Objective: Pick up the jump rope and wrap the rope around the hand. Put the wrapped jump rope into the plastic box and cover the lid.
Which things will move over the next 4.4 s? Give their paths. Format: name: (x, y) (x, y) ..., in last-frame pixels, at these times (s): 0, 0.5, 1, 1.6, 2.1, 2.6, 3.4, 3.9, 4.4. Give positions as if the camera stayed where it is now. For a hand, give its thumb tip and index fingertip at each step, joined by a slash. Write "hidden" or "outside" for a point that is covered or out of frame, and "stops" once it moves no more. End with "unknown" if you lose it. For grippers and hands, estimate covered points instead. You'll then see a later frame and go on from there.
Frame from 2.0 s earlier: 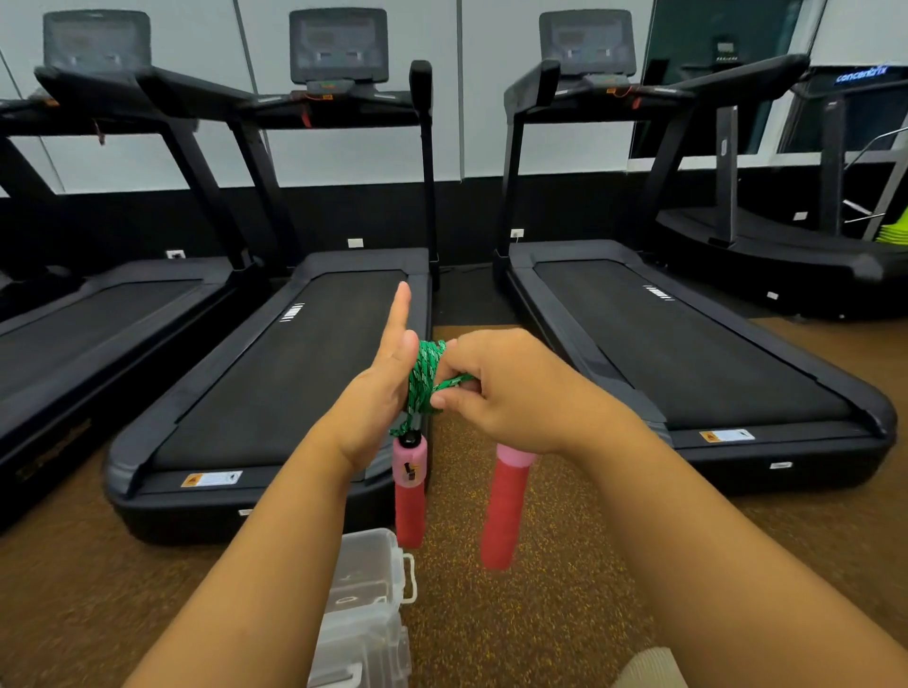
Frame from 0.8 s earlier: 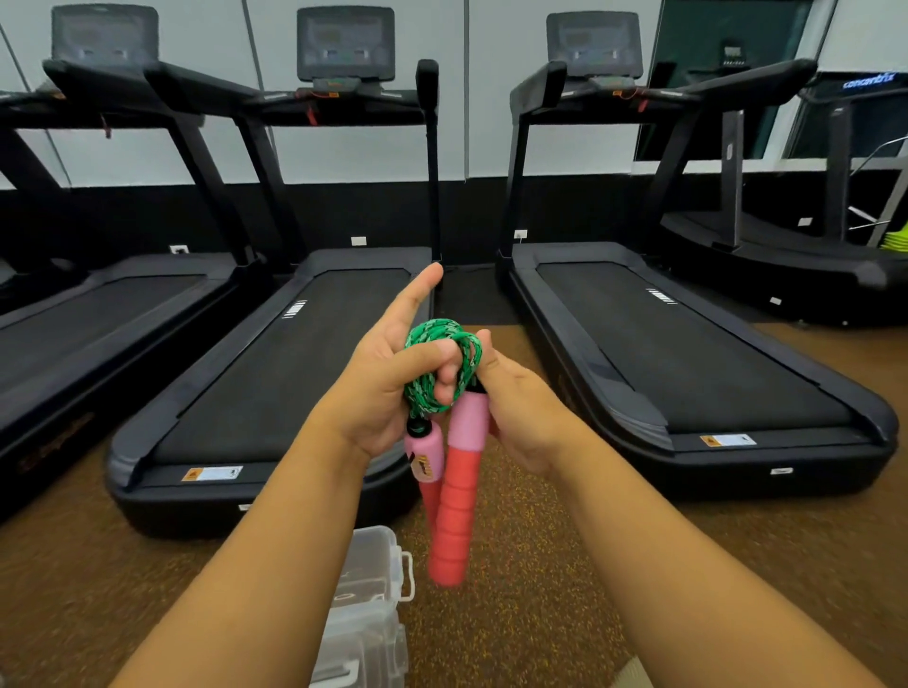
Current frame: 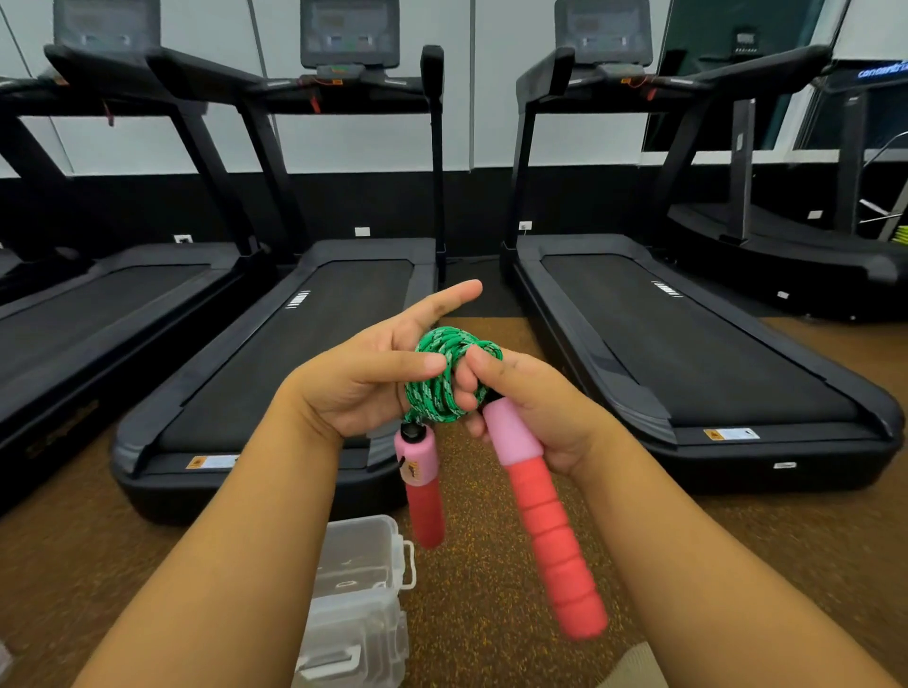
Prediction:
green jump rope with red and pink handles: (457, 411) (464, 419) (471, 411) (502, 396) (484, 396) (457, 435) (434, 493) (434, 503) (460, 511)
clear plastic box: (352, 570) (352, 570) (352, 570) (352, 570) (352, 570) (352, 570) (352, 570) (352, 570) (337, 532)
clear plastic lid with handle: (348, 644) (348, 644) (348, 644) (348, 644) (348, 644) (348, 644) (348, 644) (348, 644) (333, 579)
left hand: (460, 374)/(494, 296) (475, 404)/(510, 310) (487, 372)/(482, 302) (475, 421)/(477, 419) (482, 408)/(488, 377) (462, 419)/(466, 411) (422, 450)/(436, 450) (410, 461)/(432, 468) (349, 607)/(357, 578)
right hand: (459, 351)/(462, 387) (467, 377)/(445, 353) (465, 367)/(464, 358) (490, 344)/(472, 335) (490, 358)/(479, 348) (466, 394)/(449, 374) (426, 464)/(419, 442) (422, 468)/(424, 449) (453, 479)/(457, 461)

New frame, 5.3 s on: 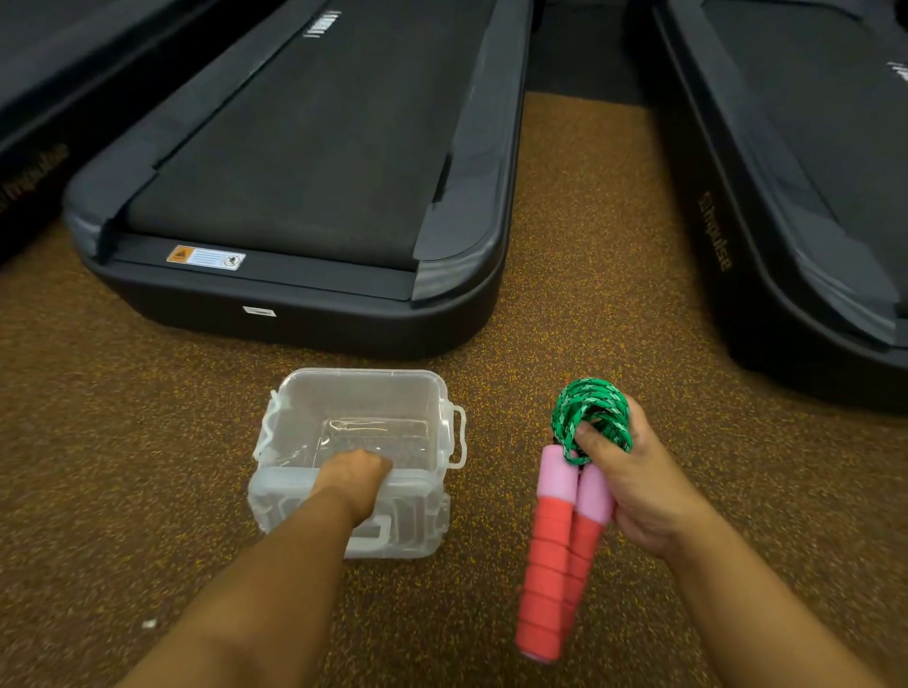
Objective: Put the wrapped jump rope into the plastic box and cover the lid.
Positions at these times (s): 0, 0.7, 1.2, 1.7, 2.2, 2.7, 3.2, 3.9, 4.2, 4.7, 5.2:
green jump rope with red and pink handles: (577, 482) (619, 497) (634, 512) (628, 510) (627, 512) (587, 467) (548, 464) (531, 510) (527, 503) (528, 495) (526, 485)
clear plastic box: (362, 437) (506, 479) (544, 493) stops
clear plastic lid with handle: (355, 514) (450, 495) (487, 487) (427, 494) (375, 488) (412, 486) stops
left hand: (356, 485)/(374, 472) (447, 490)/(459, 499) (476, 491)/(486, 501) (422, 491)/(439, 491) (346, 467)/(352, 453) (397, 461)/(363, 420) (571, 479)/(550, 385) (540, 480)/(528, 449) (545, 499)/(513, 464) (528, 540)/(514, 536) (521, 482)/(528, 477)
right hand: (563, 423)/(576, 395) (618, 438)/(632, 412) (639, 455)/(651, 424) (631, 452)/(644, 422) (631, 456)/(643, 427) (595, 415)/(609, 396) (550, 421)/(557, 398) (527, 467)/(535, 450) (518, 474)/(536, 441) (528, 505)/(530, 514) (535, 520)/(536, 504)

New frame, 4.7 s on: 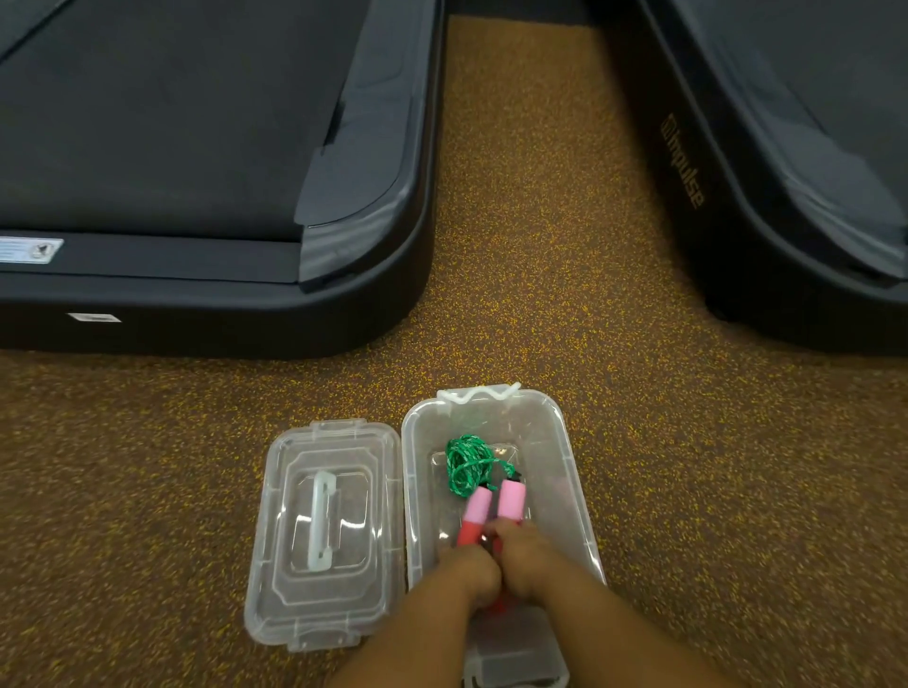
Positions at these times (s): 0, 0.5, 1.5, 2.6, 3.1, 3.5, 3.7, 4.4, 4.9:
green jump rope with red and pink handles: (488, 501) (482, 496) (483, 506) (483, 506) (482, 510) (479, 517) (478, 522) (480, 514) (459, 500)
clear plastic box: (501, 518) (501, 518) (501, 518) (504, 543) (499, 539) (497, 547) (499, 553) (497, 536) (466, 518)
clear plastic lid with handle: (326, 531) (326, 531) (302, 509) (509, 539) (503, 531) (500, 545) (502, 557) (497, 533) (469, 513)
left hand: (487, 568)/(472, 560) (467, 509)/(476, 499) (311, 507)/(310, 483) (520, 548)/(511, 482) (431, 501)/(427, 486) (428, 515)/(434, 513) (427, 528)/(431, 533) (423, 510)/(420, 512) (415, 540)/(421, 549)
right hand: (482, 528)/(487, 534) (491, 551)/(493, 524) (478, 549)/(464, 541) (583, 572)/(594, 541) (594, 563)/(587, 529) (601, 578)/(595, 548) (602, 586)/(606, 551) (599, 572)/(590, 544) (583, 549)/(585, 490)

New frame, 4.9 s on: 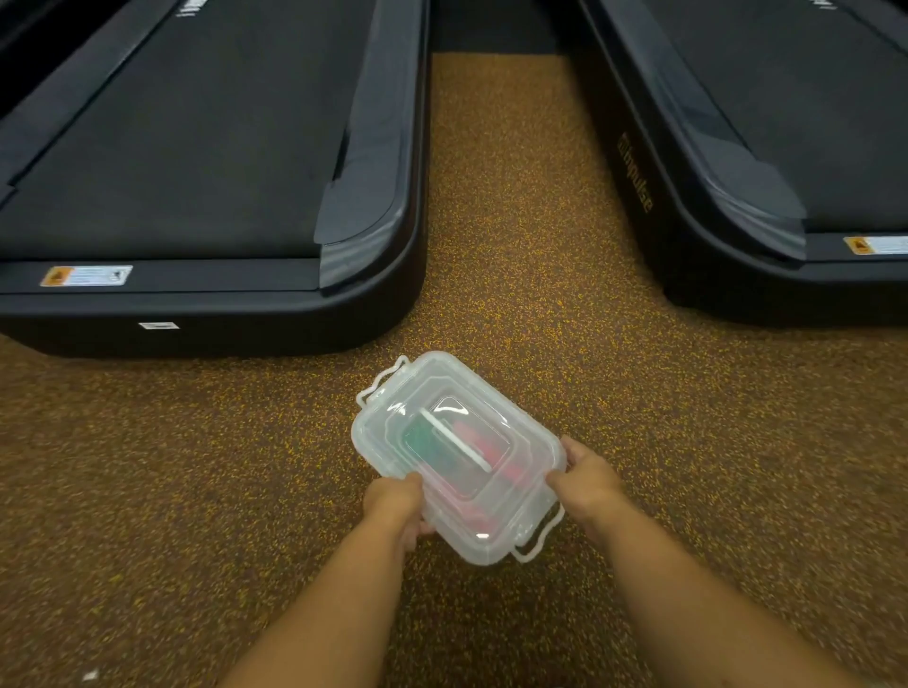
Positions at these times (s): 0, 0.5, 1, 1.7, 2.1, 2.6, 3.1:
left hand: (419, 479)/(424, 486) (472, 505)/(477, 503) (464, 496)/(471, 490) (392, 457)/(327, 472) (381, 455)/(365, 438) (378, 447)/(355, 436) (374, 449)/(360, 435)
right hand: (548, 477)/(551, 437) (532, 462)/(537, 470) (533, 472)/(548, 460) (541, 462)/(558, 463) stops

